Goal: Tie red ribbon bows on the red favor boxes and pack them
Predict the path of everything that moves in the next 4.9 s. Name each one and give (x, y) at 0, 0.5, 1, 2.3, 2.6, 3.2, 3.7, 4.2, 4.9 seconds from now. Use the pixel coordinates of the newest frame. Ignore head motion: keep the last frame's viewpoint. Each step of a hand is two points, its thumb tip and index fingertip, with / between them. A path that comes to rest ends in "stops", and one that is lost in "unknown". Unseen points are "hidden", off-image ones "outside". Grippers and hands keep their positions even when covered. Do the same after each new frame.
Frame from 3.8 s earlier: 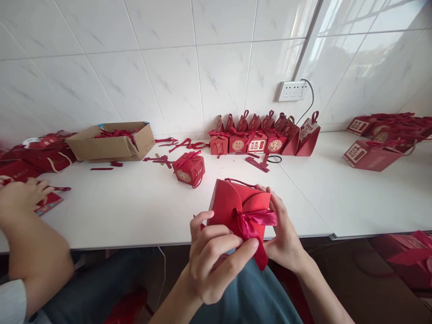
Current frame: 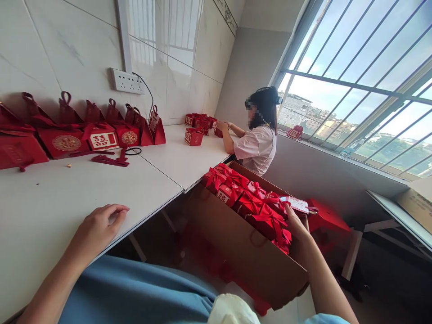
red favor box with cord handle: outside outside outside (38, 224) (32, 224) (41, 215) (49, 222) (51, 221) (47, 222)
left hand: (124, 213)/(126, 214) (127, 214)/(131, 216) outside outside outside unknown

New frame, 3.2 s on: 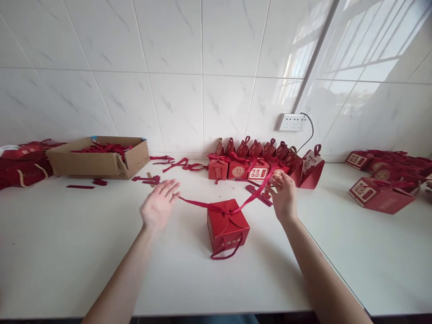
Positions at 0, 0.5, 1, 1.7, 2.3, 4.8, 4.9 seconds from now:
left hand: (160, 187)/(171, 184) (221, 214)/(223, 219) (220, 216)/(224, 221) (220, 209)/(221, 214) (222, 207)/(221, 213) (226, 211)/(226, 208) (228, 212)/(227, 208)
right hand: (285, 177)/(280, 178) (231, 216)/(228, 219) (233, 218)/(230, 220) (235, 219)/(233, 216) (233, 214)/(233, 214) unknown

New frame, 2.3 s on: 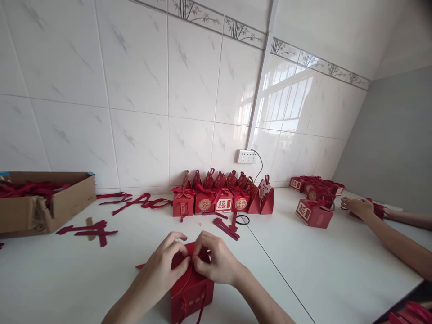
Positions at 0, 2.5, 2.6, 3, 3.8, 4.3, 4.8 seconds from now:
red favor box with cord handle: (192, 290) (188, 278) (190, 273) (190, 284) (190, 285) (186, 287) (186, 287)
red satin ribbon: (191, 259) (192, 255) (194, 260) (195, 256) (183, 252) (182, 252) (190, 244)
left hand: (185, 255)/(184, 263) (190, 259)/(189, 255) (192, 261)/(191, 254) (192, 258)/(189, 252) (170, 244)/(173, 256) (148, 233)/(157, 251) (144, 235)/(162, 250)

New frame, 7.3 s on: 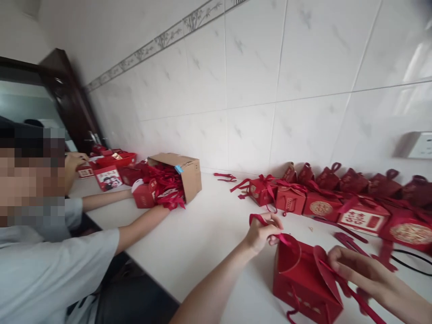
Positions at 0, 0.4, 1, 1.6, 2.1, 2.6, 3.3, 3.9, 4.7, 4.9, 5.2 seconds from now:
red satin ribbon: (323, 263) (282, 240) (324, 264) (322, 268) (298, 290) (301, 282) (297, 276) (295, 277) (304, 293) (283, 210) (282, 210)
left hand: (282, 231)/(279, 230) (287, 234)/(281, 231) (282, 225)/(279, 235) (269, 231)/(259, 245) (240, 246)/(229, 256) (237, 245)/(231, 250) (239, 251)/(235, 254) (225, 269)/(219, 273) (245, 209)/(251, 205) (269, 213)/(263, 204) (273, 221)/(267, 210)

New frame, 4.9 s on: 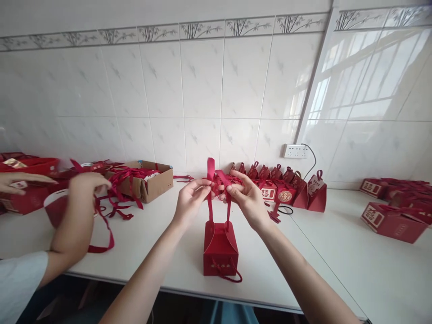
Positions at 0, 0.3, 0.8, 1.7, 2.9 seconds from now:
left hand: (213, 188)/(210, 185) (214, 190)/(212, 187) (225, 195)/(227, 194) (215, 183)/(214, 189) (220, 192)/(224, 193)
right hand: (227, 185)/(228, 175) (229, 184)/(232, 176) (226, 194)/(231, 189) (223, 188)/(225, 194) (228, 191)/(225, 191)

